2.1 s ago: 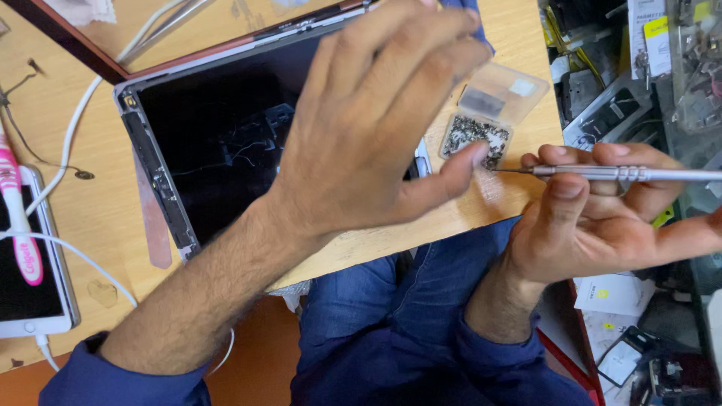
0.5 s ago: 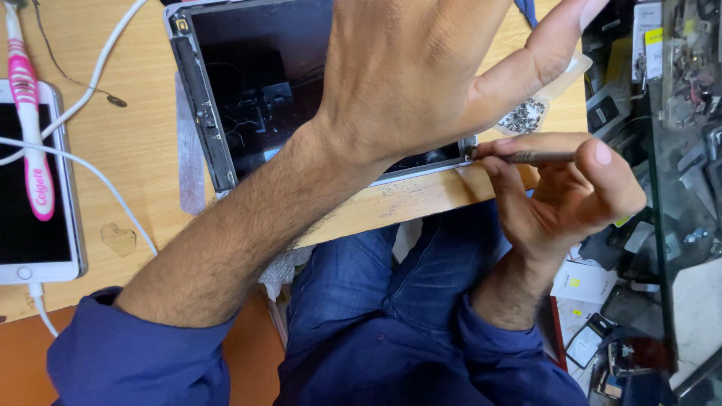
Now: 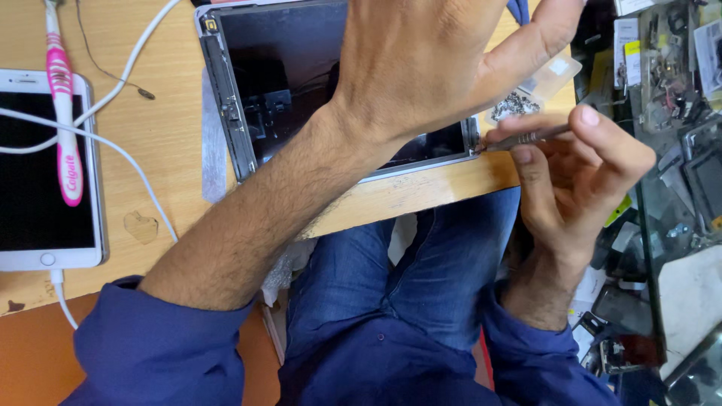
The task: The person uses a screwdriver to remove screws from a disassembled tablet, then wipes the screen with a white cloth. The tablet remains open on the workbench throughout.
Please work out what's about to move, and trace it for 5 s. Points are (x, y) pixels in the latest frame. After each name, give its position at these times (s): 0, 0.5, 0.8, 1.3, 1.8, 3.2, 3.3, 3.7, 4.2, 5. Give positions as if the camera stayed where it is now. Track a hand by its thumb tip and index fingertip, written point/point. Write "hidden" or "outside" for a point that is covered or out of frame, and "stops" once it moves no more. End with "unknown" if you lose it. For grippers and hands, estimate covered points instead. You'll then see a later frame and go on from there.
silver precision screwdriver: (532, 136) (534, 135) (541, 139) (556, 142) (545, 136) (541, 174) (548, 186) (563, 206) outside outside
small clear plastic screw box: (523, 99) (523, 99) (523, 99) (523, 99) (523, 99) (517, 112) (521, 115) (531, 151) outside hidden
right hand: (497, 135)/(595, 118) (495, 140)/(571, 117) (502, 140)/(580, 115) (516, 140)/(570, 110) (522, 136)/(562, 102) (515, 162)/(535, 132) (515, 165)/(527, 140) (533, 191)/(548, 174) outside outside

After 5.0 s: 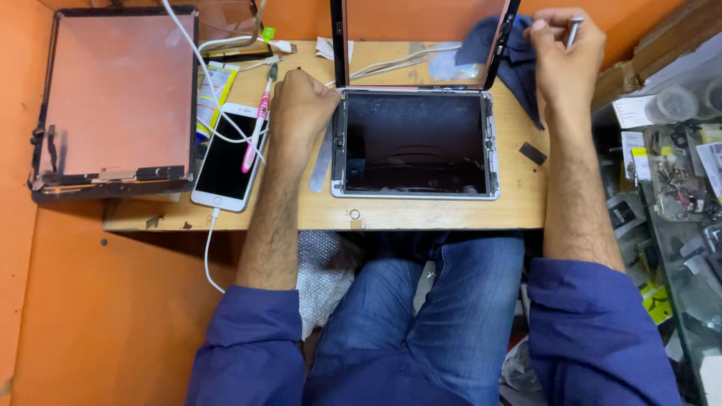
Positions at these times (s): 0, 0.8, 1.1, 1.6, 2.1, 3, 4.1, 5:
silver precision screwdriver: (572, 33) (553, 35) (554, 37) (553, 39) (546, 43) (638, 126) (431, 308) (308, 129)
left hand: (334, 90)/(318, 94) (328, 94)/(328, 98) (332, 93)/(330, 101) (330, 94)/(325, 101) (328, 87)/(324, 94) (314, 47)/(323, 40) (439, 318)/(442, 307) (400, 297)/(400, 291)
right hand: (538, 23)/(537, 17) (528, 22)/(534, 25) (532, 25)/(538, 23) (531, 28)/(544, 29) (523, 29)/(535, 29) (638, 138)/(651, 109) (427, 328)/(450, 317) (319, 157)/(325, 147)

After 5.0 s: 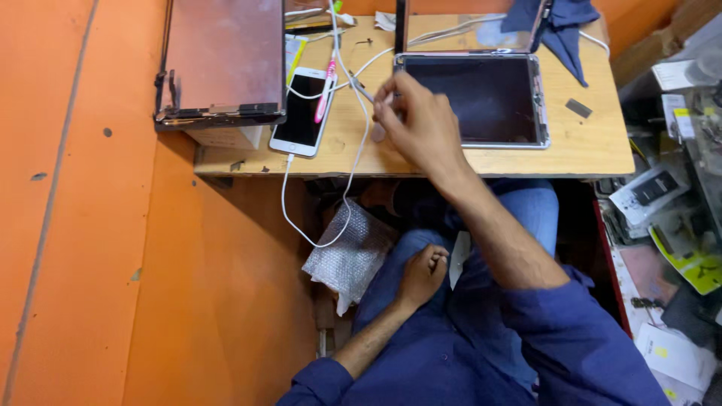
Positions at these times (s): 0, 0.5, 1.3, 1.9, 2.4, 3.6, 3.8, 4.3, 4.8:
silver precision screwdriver: (365, 92) (313, 76) hidden hidden (311, 75) stops
white paper packet with yellow logo: (675, 355) (675, 355) (677, 337) (682, 325) (540, 235) (500, 231) (491, 236) (492, 256) (477, 272)
left hand: (444, 259)/(444, 254) (437, 261)/(439, 258) (435, 249)/(437, 241) (484, 275)/(487, 265) (548, 268)/(529, 201) (493, 244)/(496, 214) (490, 265)/(494, 217) (482, 283)/(498, 234) (470, 294)/(488, 253)
right hand: (381, 108)/(386, 100) (326, 47)/(327, 48) (696, 365)/(712, 360) (650, 355)/(660, 346) (515, 305)/(518, 291) (489, 251)/(490, 232) (492, 257)/(493, 241) (504, 267)/(494, 257) (493, 290)/(486, 290)

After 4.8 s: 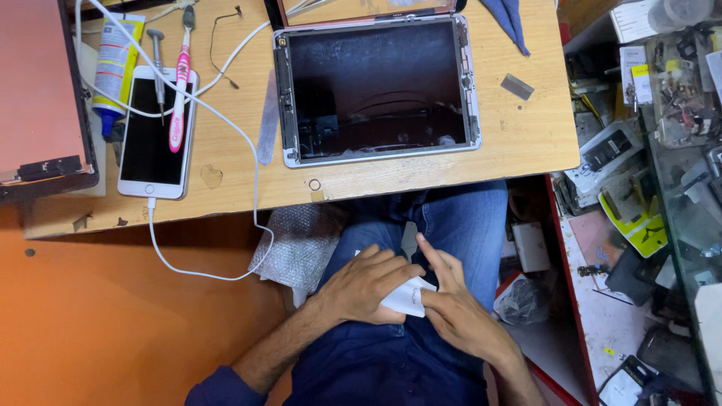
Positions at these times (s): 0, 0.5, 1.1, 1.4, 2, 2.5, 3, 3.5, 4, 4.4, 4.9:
white paper packet with yellow logo: (406, 295) (400, 298) (399, 304) (398, 305) (392, 308) (398, 305) (410, 269) (227, 50) (190, 67) stops
small white cleaning cloth: hidden hidden hidden hidden hidden hidden (486, 275) (502, 250) (499, 237) (466, 223) (443, 202)
left hand: (402, 315)/(417, 272) (393, 317)/(413, 274) (401, 320)/(414, 277) (401, 309)/(413, 275) (398, 311)/(413, 277) (404, 301)/(418, 266) (429, 286)/(414, 223) (271, 52)/outside (332, 123)/(290, 74) (451, 231)/(445, 219) (434, 203)/(429, 196)
right hand: (425, 309)/(418, 311) (414, 306)/(403, 302) (407, 313)/(393, 317) (400, 309)/(390, 302) (381, 306)/(384, 303) (388, 304)/(389, 290) (503, 274)/(492, 267) (522, 256)/(516, 243) (521, 242)/(517, 229) (488, 219)/(486, 208) (440, 217)/(455, 196)

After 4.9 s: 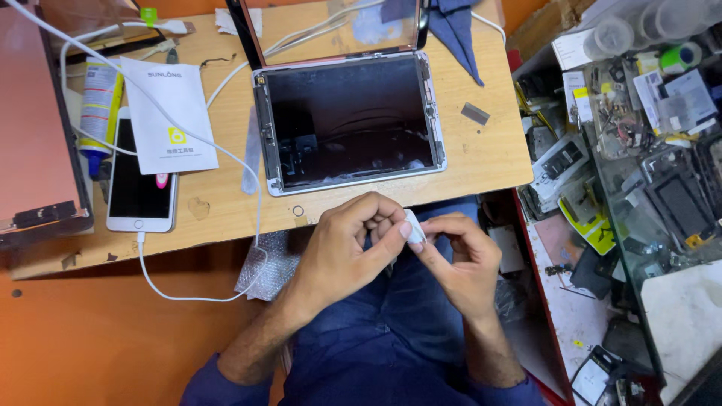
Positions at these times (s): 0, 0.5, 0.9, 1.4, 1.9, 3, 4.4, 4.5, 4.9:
small white cleaning cloth: (413, 228) (391, 193) (395, 172) (388, 167) (379, 151) (376, 153) (365, 152) (315, 161) (397, 147)
left hand: (404, 231)/(400, 224) (363, 188)/(360, 187) (390, 175)/(381, 149) (356, 162)/(347, 116) (361, 170)/(359, 146) (329, 198)/(257, 131) stops
right hand: (412, 240)/(423, 220) (415, 202)/(417, 195) (411, 184)/(415, 171) (413, 155)/(418, 151) (385, 196)/(380, 159) (393, 208)/(372, 165) (385, 195)/(365, 170) (341, 201)/(321, 180) (413, 188)/(390, 160)

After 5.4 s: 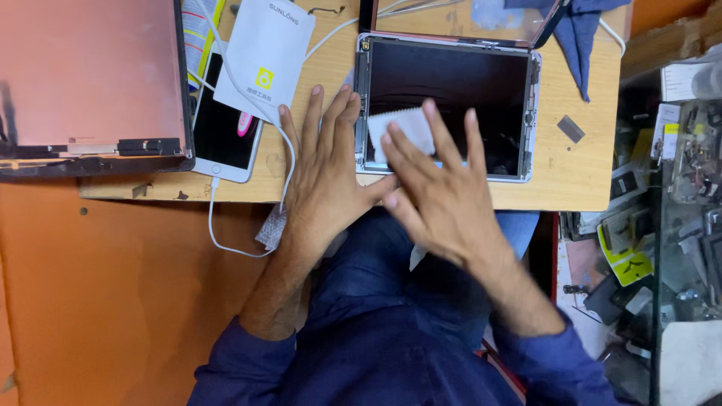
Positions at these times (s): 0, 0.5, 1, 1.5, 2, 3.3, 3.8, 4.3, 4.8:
small white cleaning cloth: (400, 133) (391, 140) (395, 111) (475, 78) (526, 123) (538, 85) (538, 144) (491, 165) (505, 171)
left hand: (398, 181)/(350, 96) (382, 163)/(355, 93) (389, 164)/(358, 92) (405, 182)/(354, 95) (406, 183)/(357, 98) (405, 183)/(360, 98) stops
right hand: (379, 192)/(386, 135) (356, 185)/(379, 130) (353, 147)/(386, 99) (451, 110)/(461, 72) (487, 151)/(503, 107) (505, 123)/(518, 86) (518, 182)/(520, 141) (483, 198)/(474, 158) (500, 208)/(486, 167)

